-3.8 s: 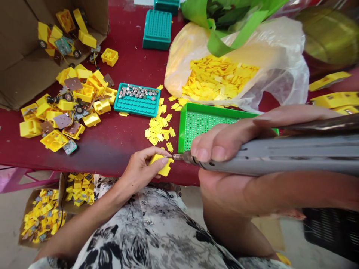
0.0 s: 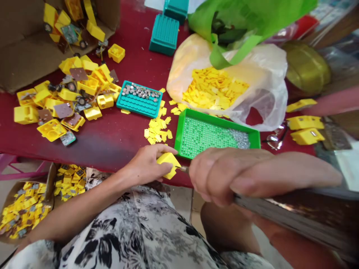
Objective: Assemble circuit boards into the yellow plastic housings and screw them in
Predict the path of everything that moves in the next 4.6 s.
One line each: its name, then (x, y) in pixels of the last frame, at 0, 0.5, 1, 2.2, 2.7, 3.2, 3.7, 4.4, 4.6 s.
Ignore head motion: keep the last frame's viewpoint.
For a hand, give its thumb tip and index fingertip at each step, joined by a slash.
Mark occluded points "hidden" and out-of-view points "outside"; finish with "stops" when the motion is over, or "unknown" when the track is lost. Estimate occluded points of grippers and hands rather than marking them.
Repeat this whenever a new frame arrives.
yellow plastic housing: (169, 164) (91, 192) hidden hidden hidden hidden hidden hidden hidden
yellow plastic housing: hidden hidden hidden (50, 124) (24, 104) (14, 105) (39, 121) (106, 139) (107, 136)
left hand: (173, 166)/(179, 153) (84, 198)/(101, 193) (64, 176)/(71, 175) (42, 121)/(51, 120) (16, 96)/(21, 90) (7, 100)/(14, 92) (38, 120)/(41, 112) (108, 138)/(110, 129) (109, 134)/(111, 126)

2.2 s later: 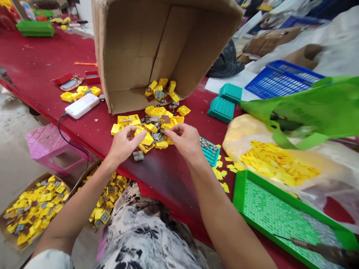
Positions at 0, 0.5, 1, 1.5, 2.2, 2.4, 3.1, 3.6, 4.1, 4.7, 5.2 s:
yellow plastic housing: (144, 136) (142, 120) (138, 119) (142, 132) (179, 164) (182, 162) (186, 163) (183, 163) (178, 178) (198, 175) (201, 177)
circuit board with wired buzzer: hidden hidden hidden hidden (188, 167) (190, 166) (191, 163) (190, 164) (186, 167) (195, 159) (197, 162)
left hand: (147, 133)/(141, 133) (148, 116)/(142, 112) (144, 116)/(139, 112) (148, 132)/(142, 126) (188, 163)/(179, 157) (190, 161)/(184, 154) (195, 158)/(186, 156) (191, 158)/(183, 156) (176, 169)/(183, 173) (198, 173)/(195, 165) (205, 177)/(202, 169)
right hand: (164, 130)/(168, 133) (164, 123)/(160, 121) (154, 134)/(152, 131) (163, 138)/(160, 137) (202, 172)/(200, 173) (211, 176)/(205, 173) (208, 173)/(201, 172) (205, 175)/(201, 172) (209, 167)/(206, 166) (215, 178)/(212, 177) (208, 183)/(203, 181)

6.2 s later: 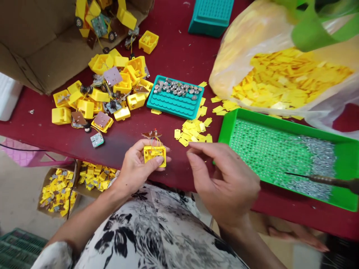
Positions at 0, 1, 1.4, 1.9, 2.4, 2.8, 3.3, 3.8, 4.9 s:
yellow plastic housing: (155, 156) (160, 172) (154, 171) (152, 176) (153, 169) (155, 170) (155, 170) (149, 162) (154, 166)
circuit board with wired buzzer: (151, 135) (165, 146) (163, 146) (164, 147) (168, 141) (167, 145) (169, 154) (167, 143) (156, 187)
left hand: (170, 157)/(159, 148) (177, 180)/(169, 161) (169, 173)/(167, 158) (161, 176)/(171, 161) (169, 168)/(168, 158) (169, 162)/(170, 159) (165, 167)/(170, 157) (160, 163)/(158, 149) (161, 167)/(163, 154)
right hand: (190, 152)/(186, 149) (174, 134)/(169, 139) (158, 137)/(163, 140) (169, 149)/(159, 136) (175, 141)/(176, 140) (176, 139)/(173, 141) (159, 142)/(167, 155) (168, 147)/(160, 143) (174, 189)/(157, 190)

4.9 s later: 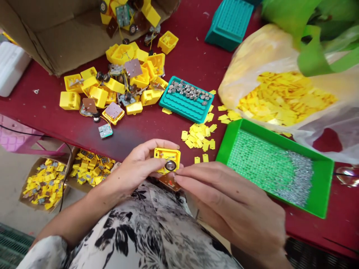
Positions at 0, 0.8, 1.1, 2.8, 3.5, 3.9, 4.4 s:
grey electric screwdriver: (355, 202) (355, 202) (355, 202) hidden hidden outside outside
yellow plastic housing: (167, 160) (172, 163) (173, 165) (201, 155) (212, 159) (215, 159) (212, 158)
circuit board with wired buzzer: (170, 180) (177, 167) (176, 168) (201, 155) (212, 159) (215, 159) (212, 158)
left hand: (175, 161)/(176, 150) (181, 178)/(181, 150) (181, 185)/(181, 151) (211, 153)/(205, 138) (224, 157)/(211, 144) (224, 157)/(214, 145) (219, 156)/(212, 143)
right hand: (188, 183)/(173, 182) (187, 165)/(179, 162) (184, 166)/(177, 163) unknown

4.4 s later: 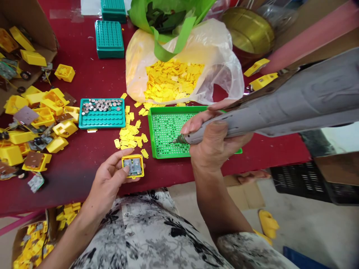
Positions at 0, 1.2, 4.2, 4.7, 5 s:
grey electric screwdriver: (275, 111) hidden hidden (174, 220) (174, 220)
yellow plastic housing: (133, 166) (139, 180) (100, 169) (93, 163) (96, 162)
circuit board with wired buzzer: (133, 166) (140, 180) (99, 170) hidden hidden
left hand: (132, 164)/(132, 151) (139, 182)/(141, 165) (99, 169)/(102, 150) (87, 160)/(96, 151) (87, 157)/(98, 148)

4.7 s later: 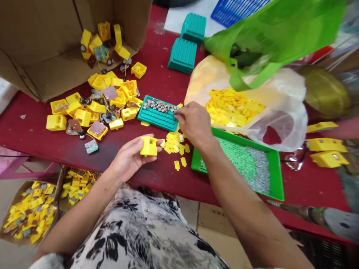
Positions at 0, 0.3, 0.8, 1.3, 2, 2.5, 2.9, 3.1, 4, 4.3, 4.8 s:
left hand: (147, 140)/(154, 137) (143, 139)/(155, 135) (147, 142)/(152, 135) (141, 140)/(148, 134) (140, 140)/(148, 134) (140, 140)/(148, 134) (140, 140)/(148, 134) (140, 141)/(148, 135) stops
right hand: (175, 116)/(171, 115) (174, 115)/(171, 117) (151, 143)/(150, 145) (176, 113)/(175, 116) (168, 109)/(164, 110) (166, 110)/(164, 110) (168, 111)/(166, 114) (167, 114)/(167, 117) (156, 138)/(153, 135) (156, 137)/(156, 134) (144, 142)/(146, 142)

